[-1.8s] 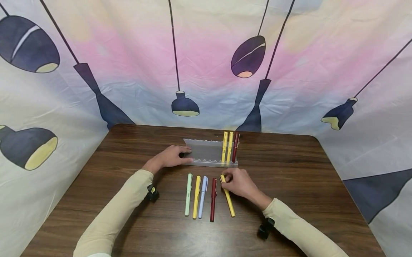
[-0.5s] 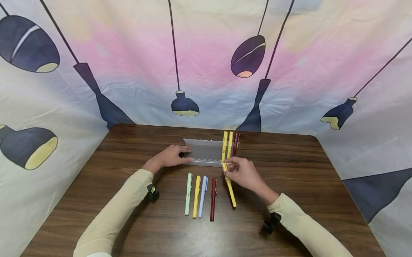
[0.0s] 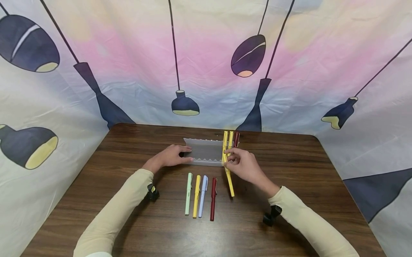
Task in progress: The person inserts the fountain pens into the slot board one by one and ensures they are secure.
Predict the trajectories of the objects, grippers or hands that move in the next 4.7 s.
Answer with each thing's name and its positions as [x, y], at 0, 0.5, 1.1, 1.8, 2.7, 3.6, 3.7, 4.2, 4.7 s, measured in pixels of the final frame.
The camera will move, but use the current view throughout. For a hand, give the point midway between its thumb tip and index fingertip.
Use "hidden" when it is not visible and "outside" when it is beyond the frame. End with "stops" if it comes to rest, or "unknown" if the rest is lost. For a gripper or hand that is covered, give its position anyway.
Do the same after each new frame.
yellow fountain pen: [229, 175] [226, 162] [223, 149] [220, 144] stops
right hand: [220, 160] [218, 147] [218, 136] [216, 132] [214, 135] [217, 134] [217, 135] [221, 142] [218, 160]

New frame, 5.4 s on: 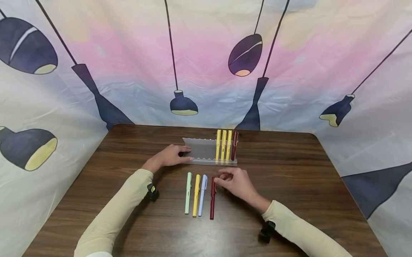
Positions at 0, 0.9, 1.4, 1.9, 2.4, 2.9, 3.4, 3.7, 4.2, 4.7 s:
dark red fountain pen: [212, 198] [213, 198] [213, 198] [213, 197] [214, 198] [216, 196] [218, 187] [218, 181] [217, 173] [217, 161]
right hand: [211, 178] [206, 182] [205, 182] [205, 183] [206, 182] [207, 180] [210, 171] [210, 165] [210, 157] [212, 145]

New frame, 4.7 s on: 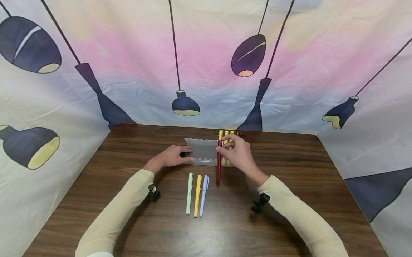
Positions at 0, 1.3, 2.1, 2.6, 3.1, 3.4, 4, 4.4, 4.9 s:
dark red fountain pen: [219, 161] [216, 144] stops
right hand: [214, 145] [212, 132] [209, 136] [208, 136] [209, 135] [209, 135] [212, 140] [212, 150] [207, 167]

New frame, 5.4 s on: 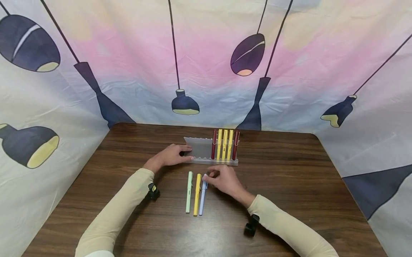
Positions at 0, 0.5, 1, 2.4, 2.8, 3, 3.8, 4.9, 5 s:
light blue fountain pen: [203, 195] [203, 195] [206, 194] [210, 194] [211, 191] [211, 190] [212, 172] [210, 146] [210, 145]
right hand: [200, 175] [198, 177] [198, 179] [201, 178] [202, 175] [203, 173] [208, 155] [206, 132] [205, 132]

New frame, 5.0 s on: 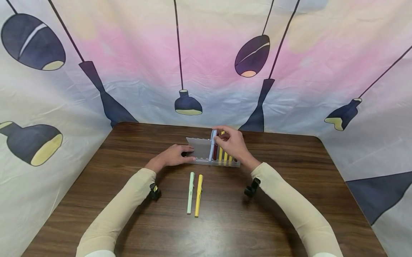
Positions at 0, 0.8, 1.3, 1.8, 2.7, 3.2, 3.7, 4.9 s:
right hand: [208, 133] [206, 135] [205, 137] [206, 135] [207, 135] [209, 144] [205, 160] [194, 178]

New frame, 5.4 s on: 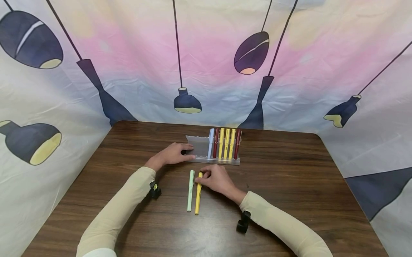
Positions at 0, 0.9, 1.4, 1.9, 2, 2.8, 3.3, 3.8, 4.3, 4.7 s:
yellow fountain pen: [198, 193] [199, 193] [200, 193] [203, 190] [204, 188] [206, 175] [207, 167] [208, 158] [208, 149] [207, 143]
right hand: [192, 176] [191, 177] [193, 176] [195, 173] [196, 171] [198, 157] [200, 150] [202, 142] [202, 135] [201, 130]

